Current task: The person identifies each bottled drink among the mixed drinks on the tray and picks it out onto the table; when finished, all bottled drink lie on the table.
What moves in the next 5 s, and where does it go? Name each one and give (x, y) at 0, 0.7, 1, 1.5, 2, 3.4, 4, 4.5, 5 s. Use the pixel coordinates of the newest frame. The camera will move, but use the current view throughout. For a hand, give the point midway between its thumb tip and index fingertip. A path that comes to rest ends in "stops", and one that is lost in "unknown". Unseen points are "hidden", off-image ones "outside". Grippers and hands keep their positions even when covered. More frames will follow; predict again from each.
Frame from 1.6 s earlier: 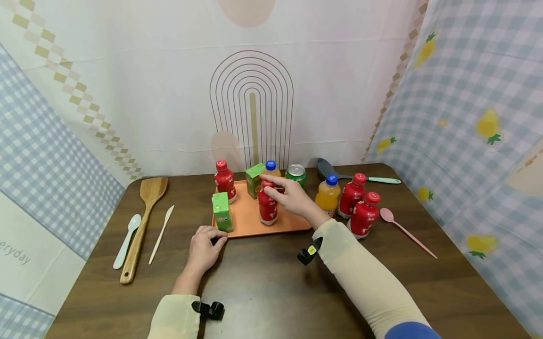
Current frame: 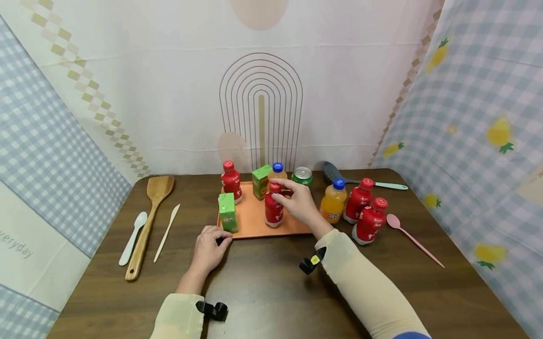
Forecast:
red bottle with red cap: (274, 206) (288, 211) (302, 213) (321, 222) (338, 228) (343, 227) stops
right hand: (274, 187) (291, 191) (307, 194) (329, 204) (346, 209) (351, 206) (354, 204) (382, 175) (339, 172)

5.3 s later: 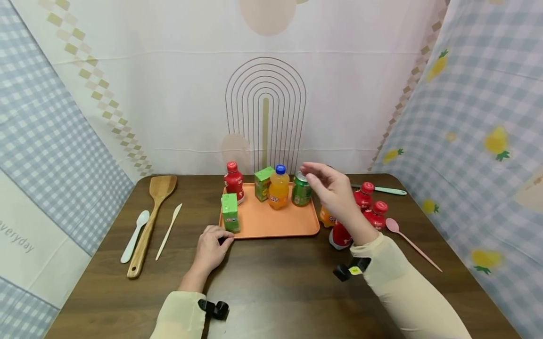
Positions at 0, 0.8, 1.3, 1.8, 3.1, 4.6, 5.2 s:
red bottle with red cap: (234, 183) (234, 183) (234, 185) (237, 186) (253, 203) (263, 216) (262, 215)
right hand: (307, 171) (230, 167) (230, 167) (235, 168) (250, 183) (261, 196) (261, 195)

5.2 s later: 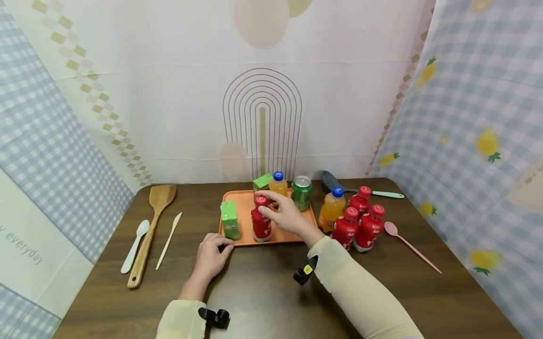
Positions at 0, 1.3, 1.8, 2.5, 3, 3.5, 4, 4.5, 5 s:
red bottle with red cap: (261, 220) (282, 221) (306, 239) (346, 256) (354, 255) stops
right hand: (259, 200) (286, 204) (309, 220) (351, 235) (360, 236) (360, 235) (361, 234) (362, 234) (364, 227)

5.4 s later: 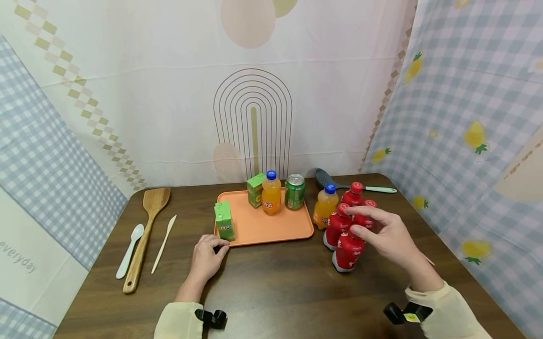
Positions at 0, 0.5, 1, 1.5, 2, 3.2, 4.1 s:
right hand: (351, 219) (328, 214) (298, 192) (282, 179) (278, 176) (268, 175) (269, 182)

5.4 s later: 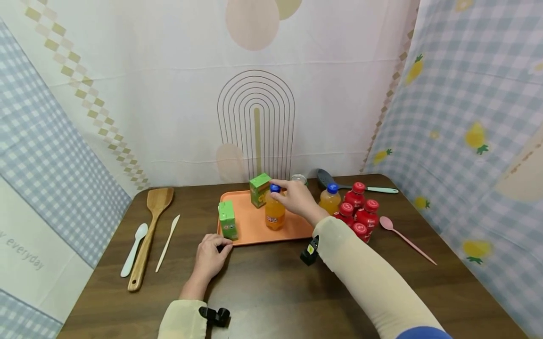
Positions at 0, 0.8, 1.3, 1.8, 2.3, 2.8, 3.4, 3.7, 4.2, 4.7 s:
orange soda bottle with blue cap: (275, 209) (272, 211) (284, 220) (303, 233) (329, 241) (343, 258) (381, 258) (385, 245) stops
right hand: (272, 187) (271, 188) (281, 196) (304, 208) (332, 217) (349, 231) (384, 229) (391, 222) (387, 224) (387, 226)

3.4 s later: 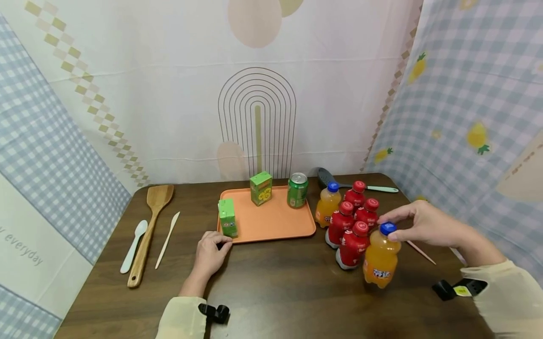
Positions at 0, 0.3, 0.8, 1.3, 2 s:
orange soda bottle with blue cap: (381, 257) (385, 244) (383, 244) stops

